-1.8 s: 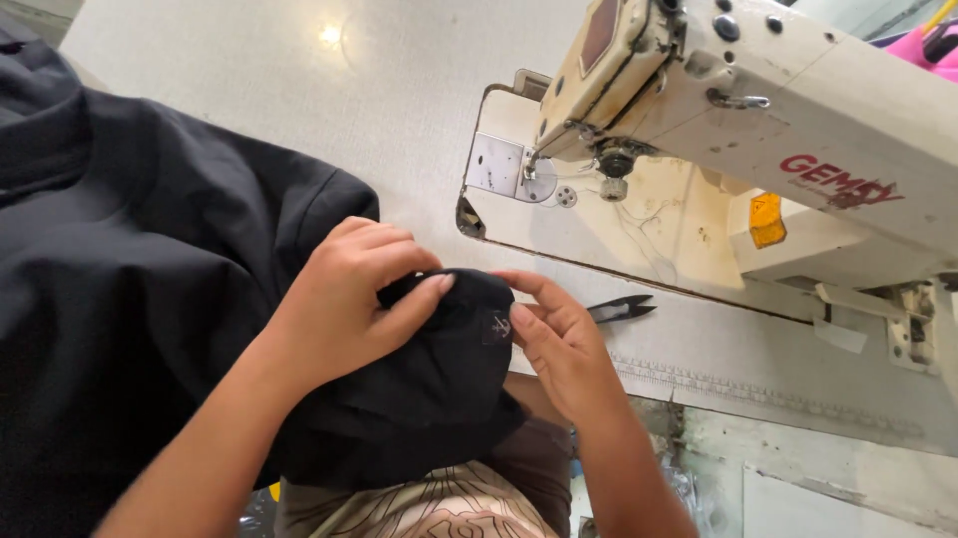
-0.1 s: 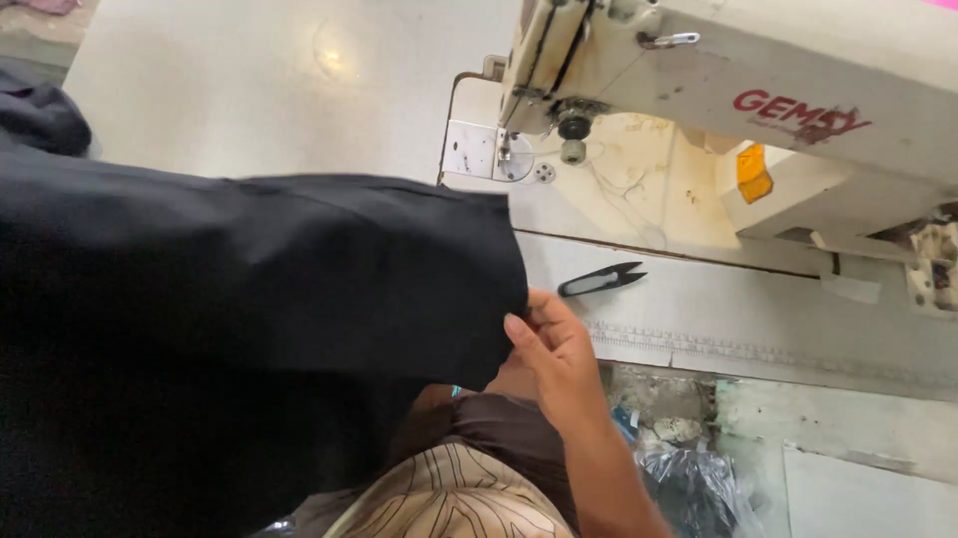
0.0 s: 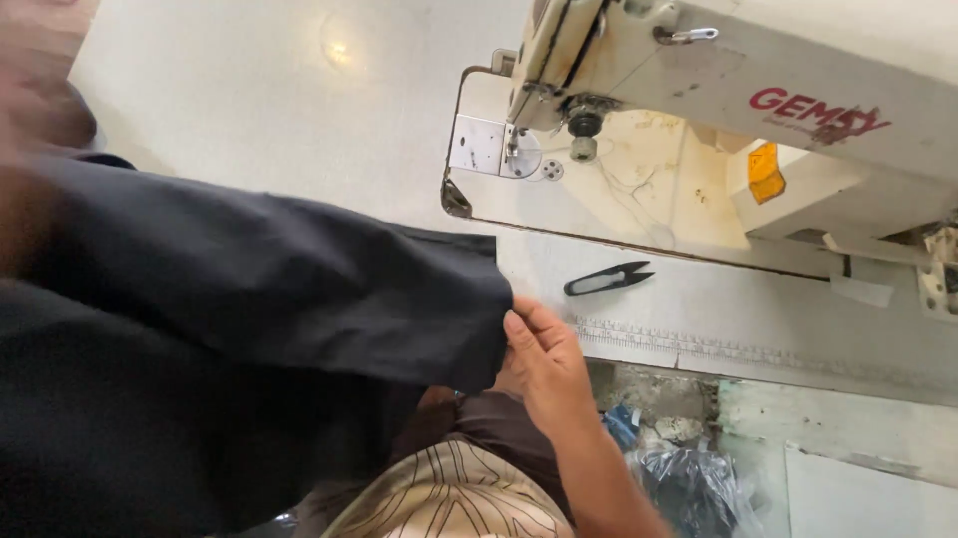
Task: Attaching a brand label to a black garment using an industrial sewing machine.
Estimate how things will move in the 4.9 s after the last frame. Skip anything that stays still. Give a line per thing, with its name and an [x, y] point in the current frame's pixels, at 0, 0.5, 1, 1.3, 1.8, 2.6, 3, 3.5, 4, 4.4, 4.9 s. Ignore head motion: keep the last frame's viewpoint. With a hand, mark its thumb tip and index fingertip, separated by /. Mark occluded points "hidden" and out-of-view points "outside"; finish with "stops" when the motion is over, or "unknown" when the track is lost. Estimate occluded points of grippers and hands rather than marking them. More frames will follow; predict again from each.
black garment: [210, 329] [191, 330] [140, 319] [173, 305] [231, 321] [316, 352] [306, 287] [345, 286] [298, 260] [309, 237] [341, 220]
left hand: [341, 309]/[296, 275] [363, 309]/[369, 324] [413, 388]/[413, 383] [545, 261]/[532, 269] [463, 227]/[505, 253] [378, 240]/[420, 239] [418, 122]/[384, 76] [486, 147]/[455, 108] [492, 210]/[480, 155] [499, 197]/[502, 136] [500, 189]/[516, 117]
right hand: [517, 318]/[498, 303] [501, 325]/[502, 327] [493, 337]/[487, 342] [397, 438]/[381, 427] [378, 415]/[436, 339] [477, 411]/[519, 345] [469, 411]/[481, 425] [531, 360]/[536, 332] [517, 240]/[508, 181] [493, 278]/[507, 197] [487, 281]/[515, 188]

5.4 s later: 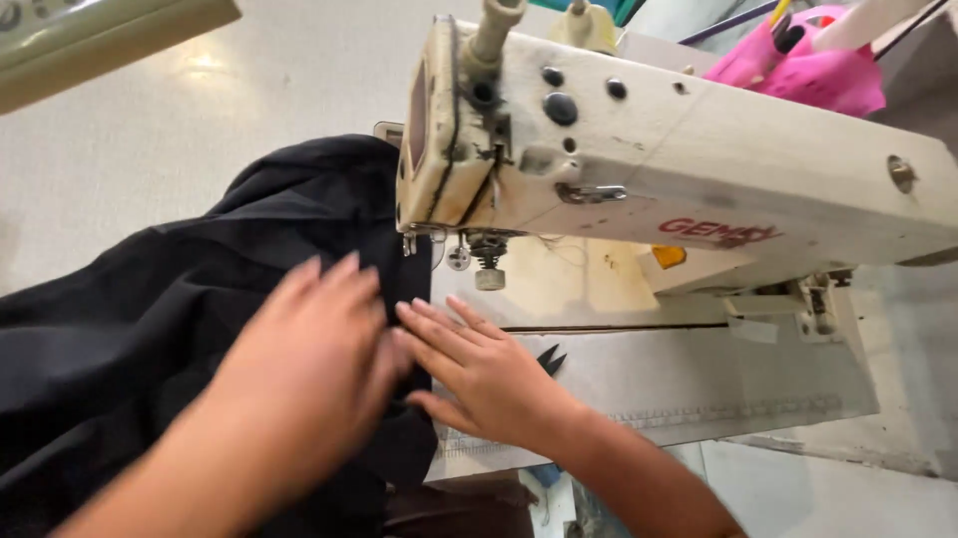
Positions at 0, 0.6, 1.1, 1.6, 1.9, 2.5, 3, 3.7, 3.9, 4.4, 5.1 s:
black garment: [217, 314] [230, 330] [189, 374] [167, 356] [171, 351] [206, 338] [261, 338] [178, 338] [179, 335] [196, 333] [232, 339]
left hand: [404, 348]/[386, 312] [441, 446]/[411, 364] [429, 505]/[352, 485] [388, 329]/[386, 240] [404, 298]/[386, 226] [410, 297]/[400, 211] [415, 323]/[401, 207] [414, 322]/[396, 203] [413, 323]/[398, 206] [417, 323]/[399, 207] [415, 329]/[398, 214]
right hand: [407, 394]/[398, 332] [447, 410]/[425, 397] [428, 427]/[420, 407] [435, 443]/[412, 422] [448, 424]/[410, 387] [414, 354]/[426, 268] [606, 219]/[614, 211] [559, 157]/[555, 143] [568, 168]/[564, 158] [584, 222]/[583, 218] [538, 391]/[560, 410]

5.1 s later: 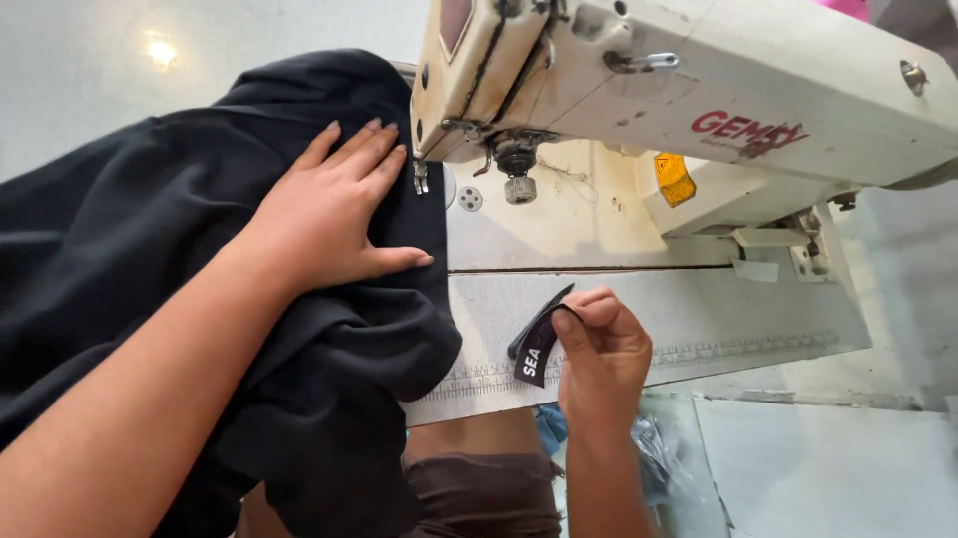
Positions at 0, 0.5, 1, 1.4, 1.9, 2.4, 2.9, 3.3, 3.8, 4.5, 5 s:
black garment: [232, 276] [202, 295] stops
black SEA brand label: [540, 341] [516, 421] [479, 449] [475, 454] [442, 452] [430, 454] [430, 454] [430, 455] [467, 492] [419, 374] [471, 399]
white backing paper strip: hidden hidden hidden hidden hidden hidden hidden hidden hidden [705, 279] [661, 260]
left hand: [424, 265]/[401, 146] [493, 426]/[502, 404] [462, 445]/[472, 434] [455, 439]/[469, 430] [469, 438]/[473, 423] [463, 429]/[462, 416] [462, 429]/[465, 416] [462, 429]/[466, 419] [467, 456]/[516, 430] [391, 354]/[398, 355] [432, 390]/[464, 375]
right hand: [556, 315]/[580, 332] [524, 432]/[519, 406] [505, 454]/[493, 449] [500, 443]/[494, 449] [496, 436]/[490, 448] [495, 444]/[481, 441] [495, 449]/[488, 446] [486, 442]/[485, 433] [490, 448]/[493, 461] [738, 304]/[735, 304] [599, 362]/[597, 347]

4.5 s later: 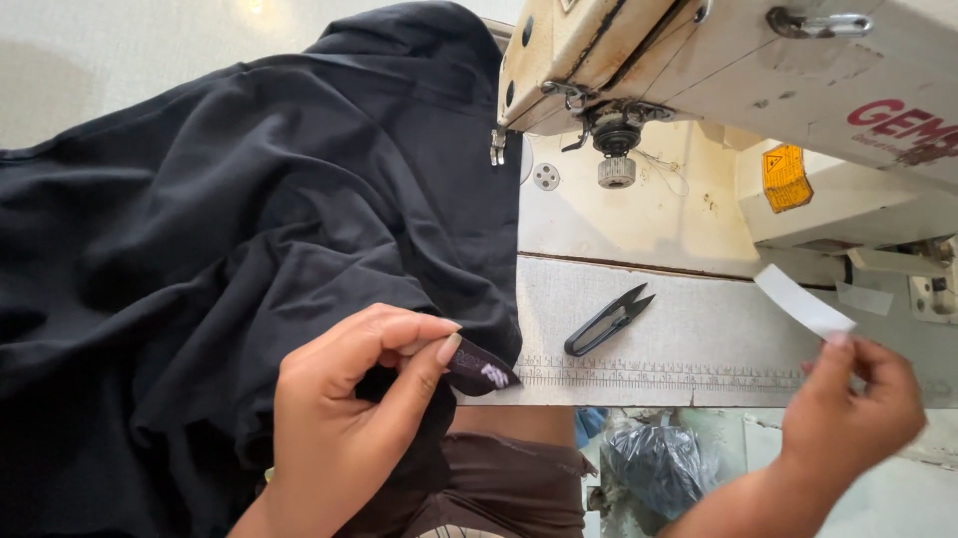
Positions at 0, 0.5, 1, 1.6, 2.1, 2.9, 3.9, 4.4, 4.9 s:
black SEA brand label: [476, 366] [529, 404] [502, 352] [471, 186] [461, 185] [469, 196] stops
white backing paper strip: [804, 303] [760, 276] stops
left hand: [449, 340]/[456, 342] [488, 386]/[524, 375] [478, 327]/[487, 297] [464, 162]/[466, 146] [472, 152]/[472, 151] [457, 156]/[464, 162] [451, 152]/[464, 166] [452, 154]/[465, 163] [462, 159]/[458, 143]
right hand: [841, 338]/[837, 337] [666, 378]/[665, 361] [494, 420]/[471, 394] [499, 289]/[502, 206] [499, 299]/[495, 227] [492, 300]/[496, 221] [488, 298]/[488, 213] [490, 296]/[481, 224] [490, 296]/[479, 226]

